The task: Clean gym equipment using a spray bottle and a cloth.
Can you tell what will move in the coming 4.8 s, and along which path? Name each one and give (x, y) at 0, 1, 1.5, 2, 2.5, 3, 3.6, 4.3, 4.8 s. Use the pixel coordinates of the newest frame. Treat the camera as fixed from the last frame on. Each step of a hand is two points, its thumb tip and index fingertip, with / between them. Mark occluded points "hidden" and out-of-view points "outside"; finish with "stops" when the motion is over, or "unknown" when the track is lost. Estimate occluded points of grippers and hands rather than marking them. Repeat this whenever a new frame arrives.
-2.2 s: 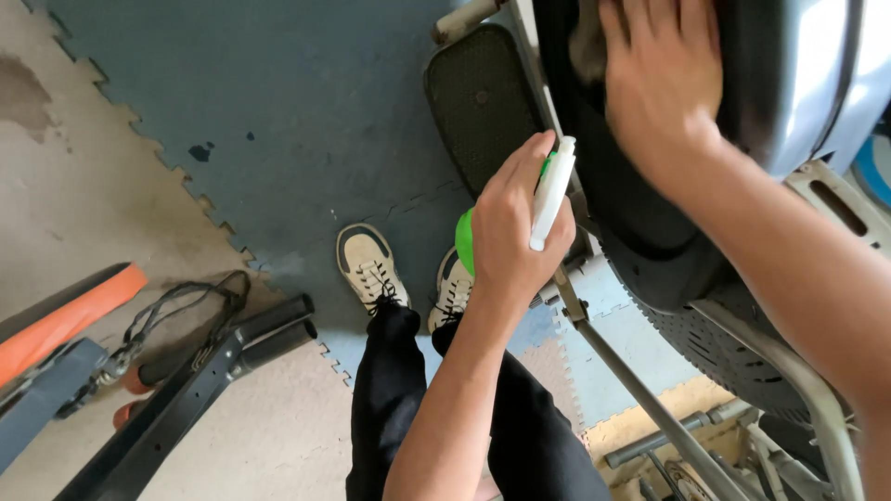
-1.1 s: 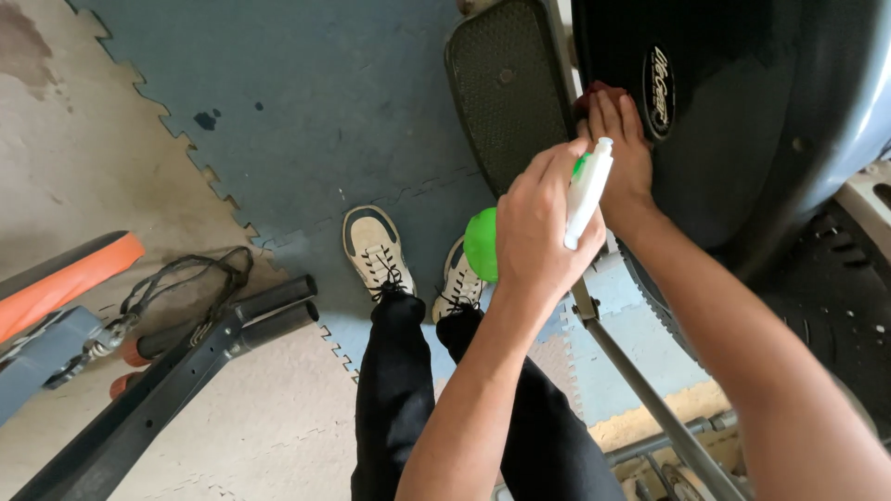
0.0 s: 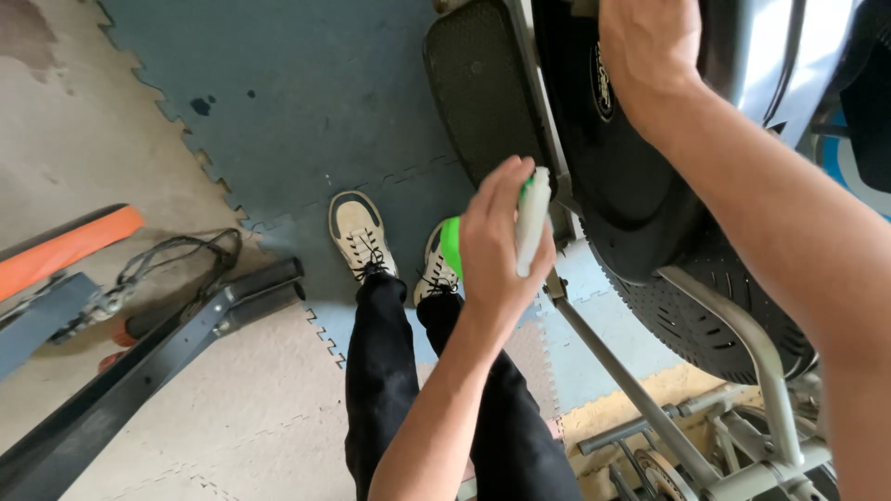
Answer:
green spray bottle with white trigger head: (498, 234) (504, 258) (498, 267) (497, 267) (479, 262) stops
red and grey cleaning cloth: (561, 111) (609, 184) (550, 76) (612, 43) (589, 121) (570, 85) (558, 74) (542, 60) (563, 83)
left hand: (540, 216)/(529, 167) (555, 254)/(534, 185) (547, 254)/(531, 194) (544, 259)/(521, 202) (525, 251)/(504, 195) (520, 254)/(502, 200) (519, 244)/(494, 193) (517, 247)/(492, 200) (523, 252)/(499, 204)
right hand: (637, 36)/(646, 6) (603, 218)/(594, 172) (569, 106)/(549, 61) (622, 85)/(616, 35) (588, 163)/(577, 125) (565, 131)/(552, 94) (560, 80)/(550, 51) (558, 78)/(546, 37) (575, 106)/(574, 66)

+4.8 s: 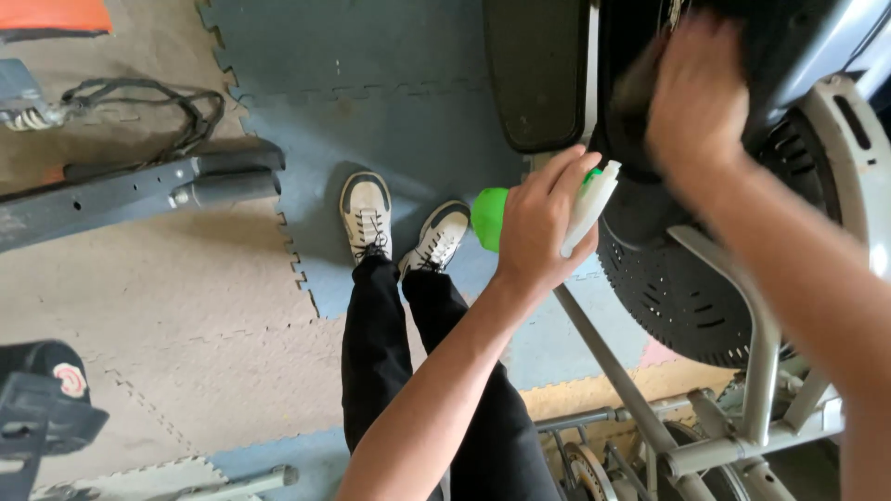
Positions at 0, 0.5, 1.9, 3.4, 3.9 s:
green spray bottle with white trigger head: (537, 214) (539, 222) (537, 239) (496, 211) (524, 182)
red and grey cleaning cloth: (668, 63) (653, 151) (603, 139) (559, 99) (552, 15)
left hand: (589, 222)/(593, 156) (590, 234)/(595, 166) (578, 244)/(590, 187) (516, 194)/(507, 141) (545, 165)/(544, 116)
right hand: (671, 92)/(689, 48) (627, 178)/(646, 131) (580, 158)/(591, 124) (526, 132)/(549, 87) (510, 32)/outside

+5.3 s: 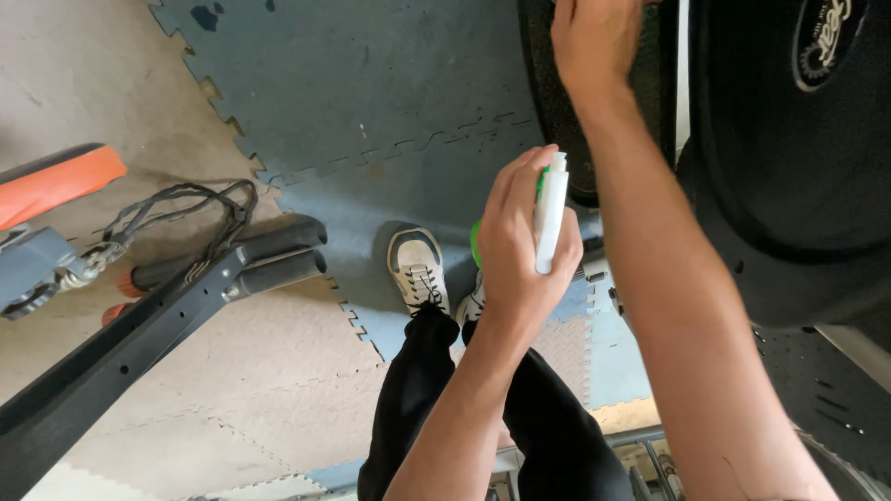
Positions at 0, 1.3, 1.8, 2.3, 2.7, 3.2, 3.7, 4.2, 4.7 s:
red and grey cleaning cloth: hidden outside outside outside outside outside outside (629, 54) (554, 101)
left hand: (560, 204)/(552, 147) (556, 194)/(547, 133) (566, 197)/(552, 129) (557, 200)/(546, 137) stops
right hand: outside (552, 0)/outside outside outside outside (590, 7)/outside outside/(600, 13) (609, 75)/(666, 11) (544, 134)/(546, 77)

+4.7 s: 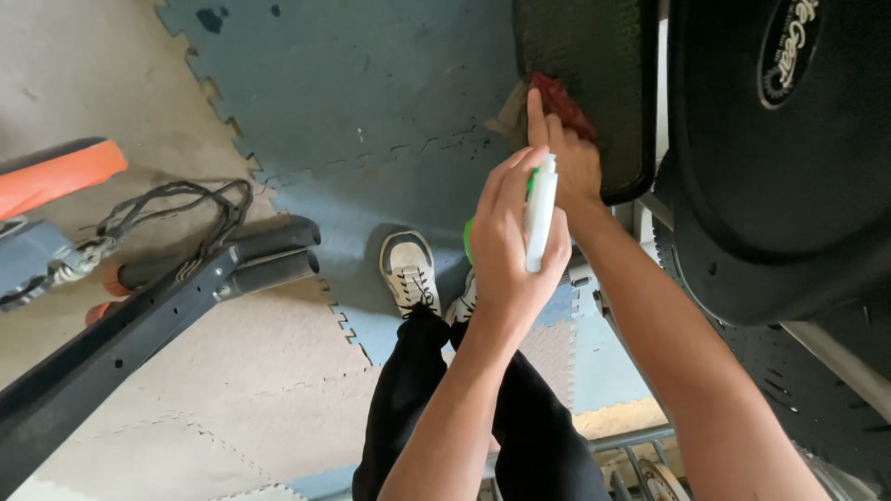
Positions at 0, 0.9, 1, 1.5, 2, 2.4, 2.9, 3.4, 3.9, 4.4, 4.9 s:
red and grey cleaning cloth: (546, 111) (560, 16) (559, 16) (560, 12) (558, 67) (563, 113) (536, 117) (582, 140) (557, 138) (560, 144) (621, 48)
left hand: (552, 209)/(540, 148) (548, 203)/(531, 147) (545, 201)/(530, 144) (548, 204)/(535, 147) (539, 209)/(531, 153) (547, 213)/(538, 159) (542, 211)/(539, 160) (541, 214)/(539, 165) (538, 227)/(533, 177) (537, 223)/(534, 173) (547, 231)/(543, 177)
right hand: (536, 143)/(537, 88) (556, 31)/outside (551, 25)/outside (545, 37)/outside (575, 84)/(566, 26) (565, 145)/(546, 91) (544, 156)/(520, 115) (564, 165)/(560, 138) (575, 155)/(574, 137) (579, 158)/(575, 145) (617, 98)/(612, 78)

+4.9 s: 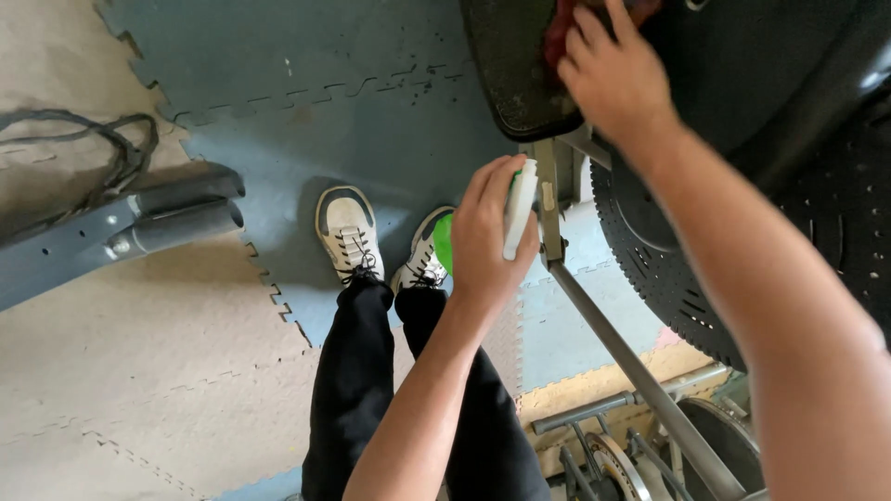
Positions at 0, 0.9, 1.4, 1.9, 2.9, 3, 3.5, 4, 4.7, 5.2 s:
green spray bottle with white trigger head: (489, 225) (496, 231) (501, 231) (507, 232) (526, 230) (526, 228) (521, 220) (507, 205) (503, 201) (500, 208)
red and grey cleaning cloth: (585, 31) (542, 107) (573, 105) (615, 134) (554, 49) (552, 46) (593, 29) (580, 19) (570, 11) (570, 3)
left hand: (526, 214)/(520, 159) (529, 213)/(523, 160) (536, 214)/(528, 161) (540, 216)/(538, 166) (548, 221)/(559, 169) (548, 220)/(558, 167) (555, 204)/(563, 148) (549, 185)/(547, 122) (548, 177)/(541, 118) (546, 190)/(545, 134)
right hand: (582, 80)/(577, 61) (543, 139)/(536, 110) (553, 142)/(555, 108) (606, 159)/(617, 132) unknown

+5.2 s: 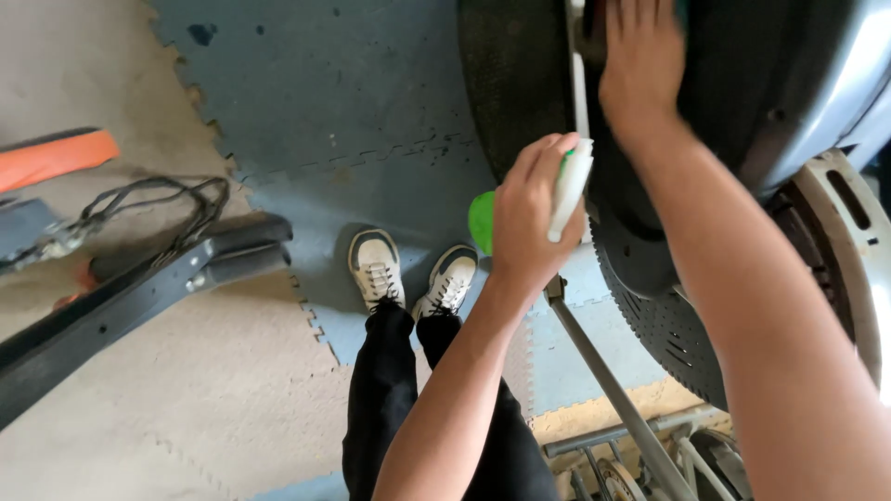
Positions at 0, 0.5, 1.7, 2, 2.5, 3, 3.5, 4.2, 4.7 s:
green spray bottle with white trigger head: (529, 207) (525, 208) (522, 236) (534, 248) (551, 266) (557, 267) (563, 266) (566, 285) (561, 309)
red and grey cleaning cloth: (599, 21) (585, 27) (602, 141) (636, 174) (640, 135) (627, 136) (610, 189) (615, 185) (601, 204)
left hand: (574, 191)/(574, 135) (568, 190)/(570, 134) (563, 244)/(579, 187) (574, 251)/(594, 201) (587, 263)/(615, 228) (587, 262)/(621, 228) (587, 258)/(616, 224) (580, 274)/(614, 242) (573, 301)/(606, 269)
right hand: (621, 63)/(622, 22) (616, 47)/(615, 17) (594, 187)/(594, 153) (618, 211)/(619, 172) (638, 167)/(647, 121) (615, 158)/(644, 114) (576, 219)/(622, 185) (591, 201)/(657, 183) (621, 224)/(610, 212)

